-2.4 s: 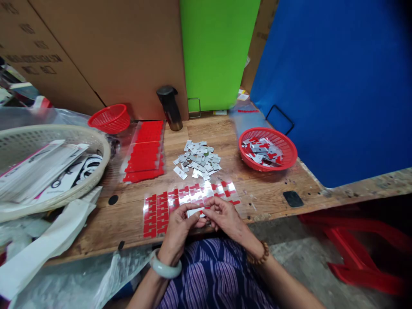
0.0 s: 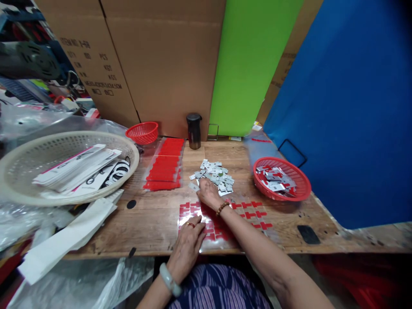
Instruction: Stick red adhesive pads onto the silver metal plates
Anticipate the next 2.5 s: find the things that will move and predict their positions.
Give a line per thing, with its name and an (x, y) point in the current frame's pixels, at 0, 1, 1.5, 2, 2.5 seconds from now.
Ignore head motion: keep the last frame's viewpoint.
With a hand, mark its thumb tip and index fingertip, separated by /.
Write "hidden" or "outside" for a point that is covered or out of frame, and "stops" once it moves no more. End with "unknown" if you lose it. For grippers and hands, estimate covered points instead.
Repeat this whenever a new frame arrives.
clear sheet of red adhesive pads: (222, 224) (223, 225) (223, 225) (223, 224) (216, 233)
silver metal plate: (198, 183) (208, 219) (213, 227) (207, 224) (202, 214)
left hand: (202, 233)/(207, 224) (209, 223)/(208, 222) (215, 228)/(214, 226) (211, 223)/(207, 224) (205, 214)/(202, 212)
right hand: (202, 191)/(198, 187) (221, 226)/(218, 216) (222, 234)/(217, 227) (230, 216)/(226, 207) (228, 207)/(226, 209)

